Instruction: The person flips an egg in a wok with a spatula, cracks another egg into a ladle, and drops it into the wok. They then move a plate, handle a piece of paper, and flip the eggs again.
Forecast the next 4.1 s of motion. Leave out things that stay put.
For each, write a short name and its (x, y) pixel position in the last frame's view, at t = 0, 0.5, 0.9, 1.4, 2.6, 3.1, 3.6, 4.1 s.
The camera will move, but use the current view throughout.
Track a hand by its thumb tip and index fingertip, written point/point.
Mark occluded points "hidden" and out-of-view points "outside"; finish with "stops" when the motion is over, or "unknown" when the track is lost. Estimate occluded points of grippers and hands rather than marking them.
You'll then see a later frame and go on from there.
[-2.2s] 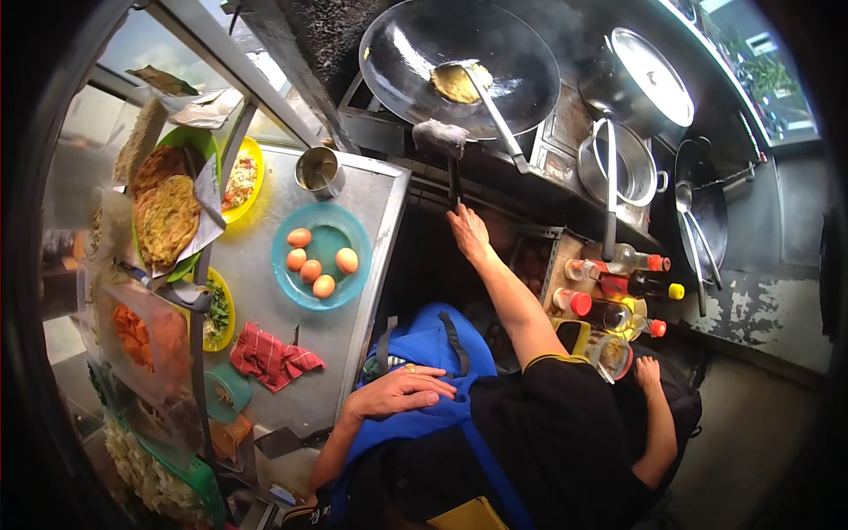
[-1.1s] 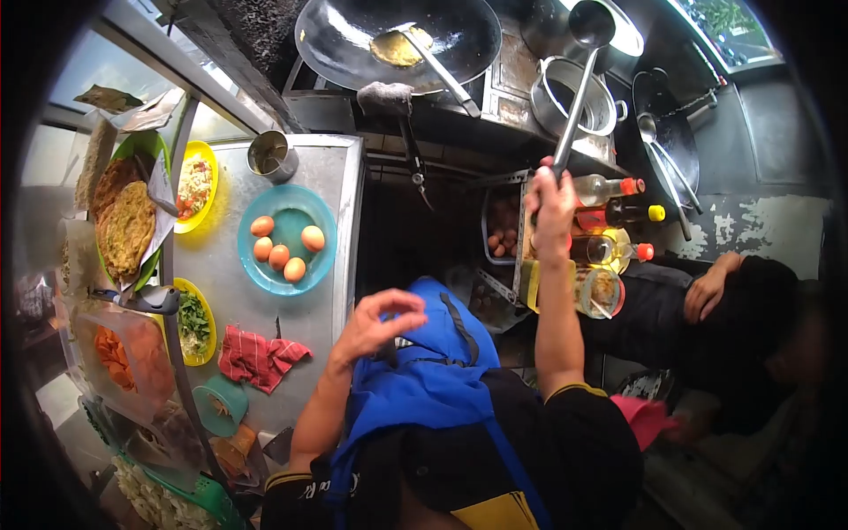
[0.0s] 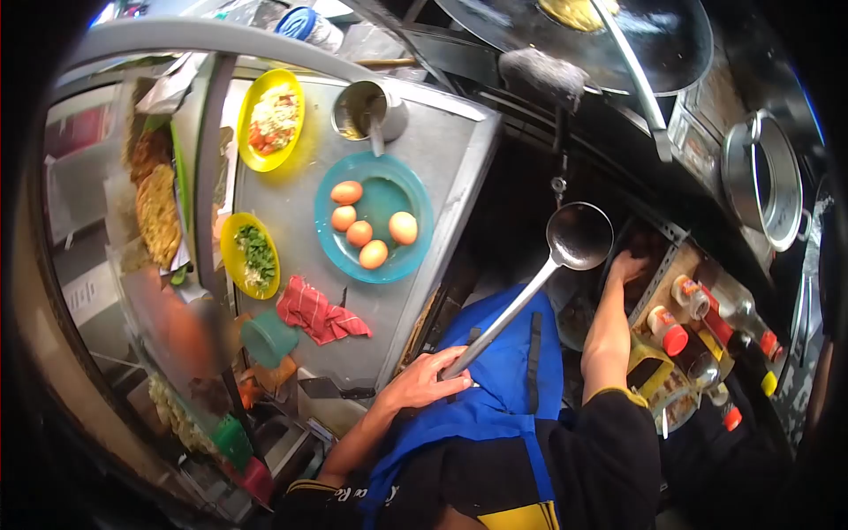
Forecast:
long steel ladle: (533, 288) (504, 302) (508, 293) (519, 283) (551, 346) (575, 389) (597, 382) (598, 383)
left hand: (469, 381)/(475, 353) (473, 379)/(472, 345) (469, 386)/(467, 353) (476, 387)/(470, 357) (492, 366)/(494, 342) (514, 371)/(511, 349) (523, 370)/(524, 345) (523, 371)/(525, 343)
right hand: (628, 253)/(643, 254) (607, 264)/(618, 259) (622, 249)/(629, 254) (623, 240)/(641, 244) (674, 257)/(692, 246) (669, 258)/(679, 244) (674, 260)/(688, 245) (668, 262)/(680, 250)

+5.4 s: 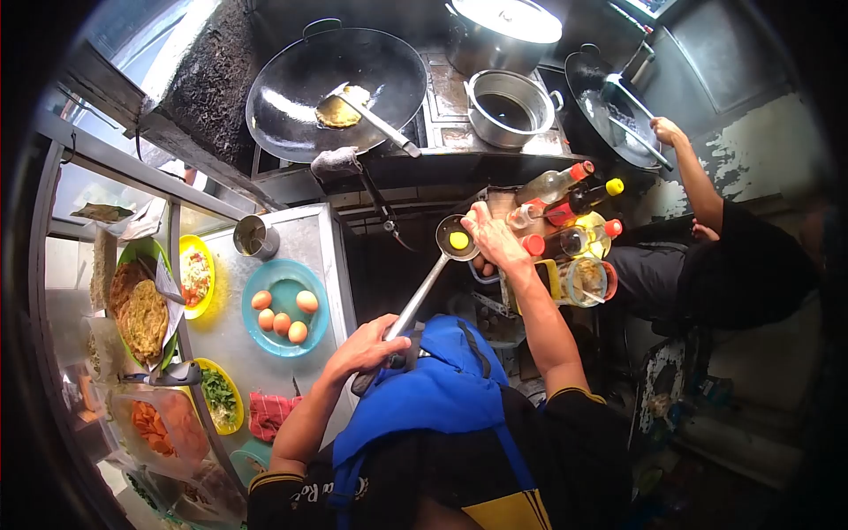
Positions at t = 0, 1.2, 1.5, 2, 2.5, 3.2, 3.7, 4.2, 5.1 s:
long steel ladle: (427, 285) (420, 312) (419, 317) (417, 329) (345, 334) (247, 345) (238, 348) (234, 353) (239, 318)
brown egg: (472, 219) (459, 260) (451, 256) (443, 266) (355, 253) (243, 265) (226, 284) (208, 294) (218, 263)
metal fork: (260, 247) (260, 247) (260, 247) (260, 247) (260, 247) (260, 247) (260, 247) (260, 247) (260, 230)
left hand: (410, 343)/(405, 333) (401, 370)/(397, 353) (404, 376)/(399, 362) (407, 395)/(405, 380) (353, 405)/(350, 387) (270, 419)/(271, 401) (273, 424)/(275, 409) (275, 410)/(278, 402) (286, 367)/(280, 357)
right hand: (467, 219)/(474, 214) (540, 281)/(527, 281) (563, 329)/(552, 326) (503, 362)/(500, 363) (497, 342)/(495, 339) (380, 291)/(377, 285) (265, 219)/(250, 203) (265, 234)/(244, 230) (263, 226)/(258, 218)

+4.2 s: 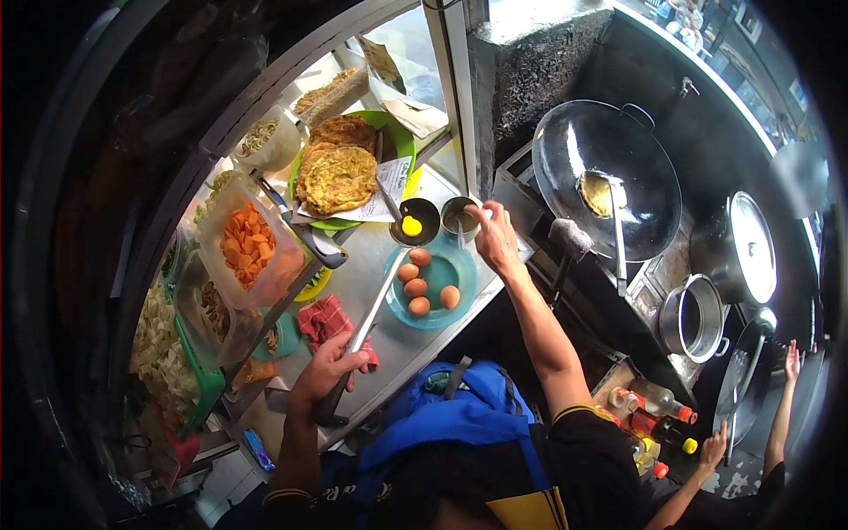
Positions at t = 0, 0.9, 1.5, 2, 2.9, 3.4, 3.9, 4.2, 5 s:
long steel ladle: (384, 285) (414, 267) (427, 267) (430, 268) (465, 284) (535, 363) (559, 379) stops
brown egg: (411, 225) (437, 211) (462, 218) (466, 223) hidden hidden hidden hidden hidden
brown egg: (449, 297) (449, 297) (449, 297) (449, 297) (509, 311) (628, 368) stops
metal fork: (460, 231) (481, 219) (483, 214) (476, 219) (464, 236) stops
left hand: (367, 353)/(372, 348) (409, 337)/(407, 321) (432, 340)/(419, 324) (422, 347)/(409, 319) (430, 375)/(430, 346) (486, 400)/(491, 389) (523, 410)/(522, 400) stops
right hand: (481, 227)/(472, 208) (492, 226)/(494, 217) (498, 228)/(500, 217) (485, 232)/(482, 221) (501, 319)/(504, 300) (622, 364)/(637, 360) (619, 363)/(629, 354) stops

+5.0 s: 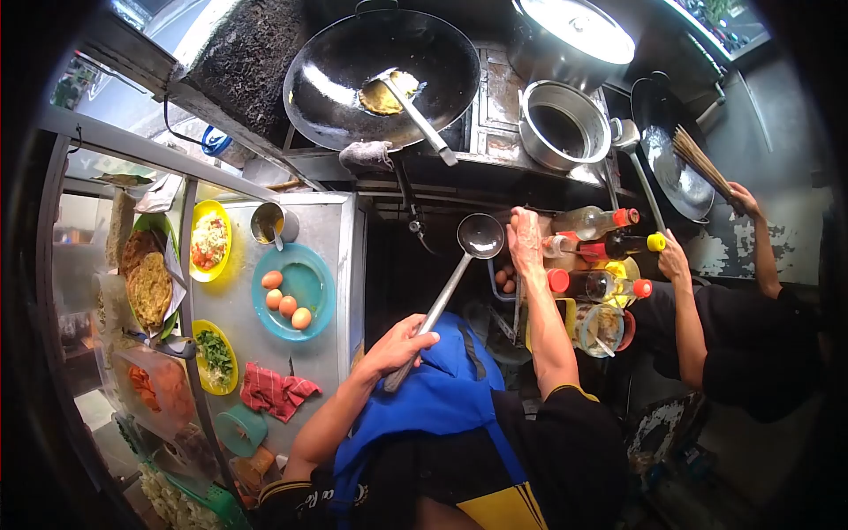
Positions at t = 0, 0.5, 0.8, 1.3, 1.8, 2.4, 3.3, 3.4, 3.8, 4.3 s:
long steel ladle: (450, 285) (456, 289) (453, 294) (446, 299) (431, 308) (421, 337) (454, 350) (461, 348) (475, 354) (471, 362)
brown egg: (521, 217) (487, 235) (485, 238) (478, 242) (457, 258) (462, 293) (519, 307) (524, 311) (540, 316) (540, 321)
left hand: (440, 338)/(437, 329) (443, 344)/(440, 334) (440, 348)/(436, 338) (432, 355)/(429, 342) (416, 361)/(417, 349) (398, 391)/(401, 371) (423, 408)/(423, 387) (427, 412)/(426, 390) (438, 419)/(436, 399) (443, 422)/(438, 399)
right hand: (511, 226)/(515, 209) (476, 246)/(486, 231) (472, 243)/(487, 234) (467, 243)/(483, 235) (474, 237)/(494, 221) (470, 269)/(489, 258) (595, 369)/(599, 367) (606, 353)/(610, 350) (584, 321)/(587, 320) (595, 323)/(596, 323)

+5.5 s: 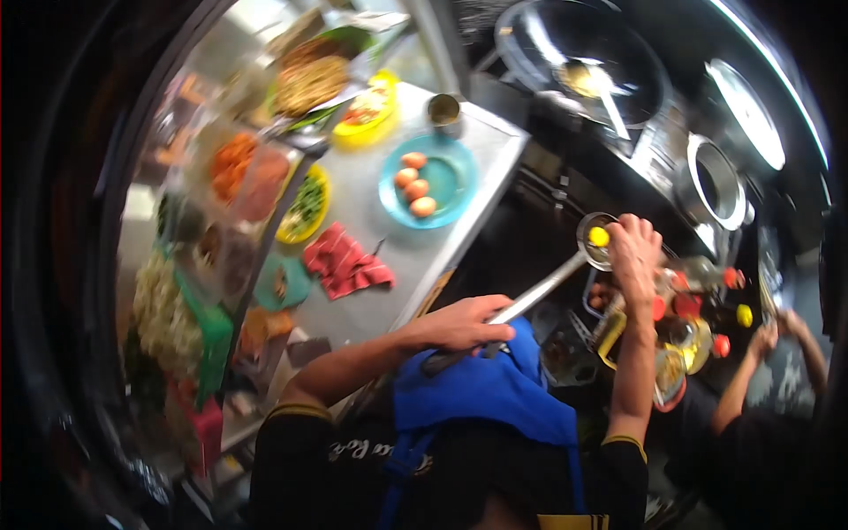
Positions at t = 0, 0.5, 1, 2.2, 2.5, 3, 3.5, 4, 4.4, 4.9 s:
long steel ladle: (546, 285) (518, 295) (549, 255) (497, 151) (483, 134) (480, 131) (472, 130) (476, 126) (475, 121) (483, 84)
metal wok spatula: (610, 103) (610, 103) (610, 103) (606, 96) (616, 72) (619, 78) (591, 16) (612, 70) (633, 95) (576, 88)
golden fried egg: (580, 79) (580, 79) (580, 79) (580, 79) (580, 79) (584, 72) (540, 33) (581, 82) (591, 87) (526, 67)
brown egg: (599, 236) (560, 225) (554, 229) (533, 69) (517, 46) (510, 50) (500, 48) (513, 43) (516, 37) (531, 9)
left hand: (514, 336)/(516, 320) (503, 331)/(502, 314) (500, 335)/(502, 318) (468, 219)/(473, 213) (464, 196)/(468, 192) (457, 191)/(462, 187) (457, 191)/(459, 190) (462, 185)/(465, 179) (461, 174)/(463, 171) (464, 133)/(466, 137)
right hand: (612, 241)/(613, 226) (390, 275)/(376, 259) (361, 287)/(366, 283) (618, 104)/(616, 111) (643, 90)/(639, 84) (646, 69)/(645, 76) (622, 14)/(623, 18) (645, 73)/(636, 72) (669, 113)/(660, 105) (614, 118)/(609, 98)

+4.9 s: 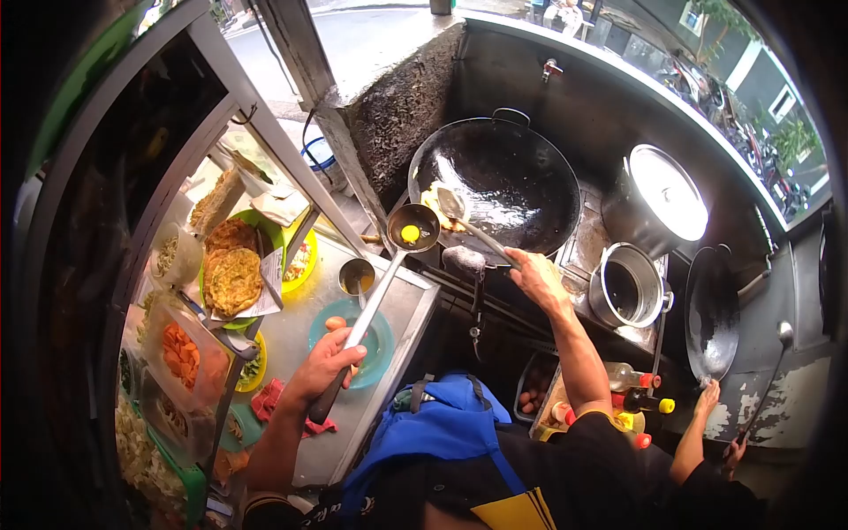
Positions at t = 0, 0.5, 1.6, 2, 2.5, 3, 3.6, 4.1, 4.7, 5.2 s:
long steel ladle: (379, 290) (417, 258) (461, 216) (460, 215) (460, 213) (465, 208) (474, 197) (475, 196) (484, 180) (484, 185)
brown egg: (411, 233) (465, 203) (497, 188) (495, 191) (502, 201) stops
left hand: (364, 350)/(368, 343) (402, 299)/(406, 294) (455, 238)/(449, 243) (455, 239)/(449, 242) (451, 243)/(444, 237) (448, 249)/(442, 232) (445, 250)/(443, 225) (447, 249)/(446, 223) (450, 247)/(448, 217) (450, 247)/(451, 217)

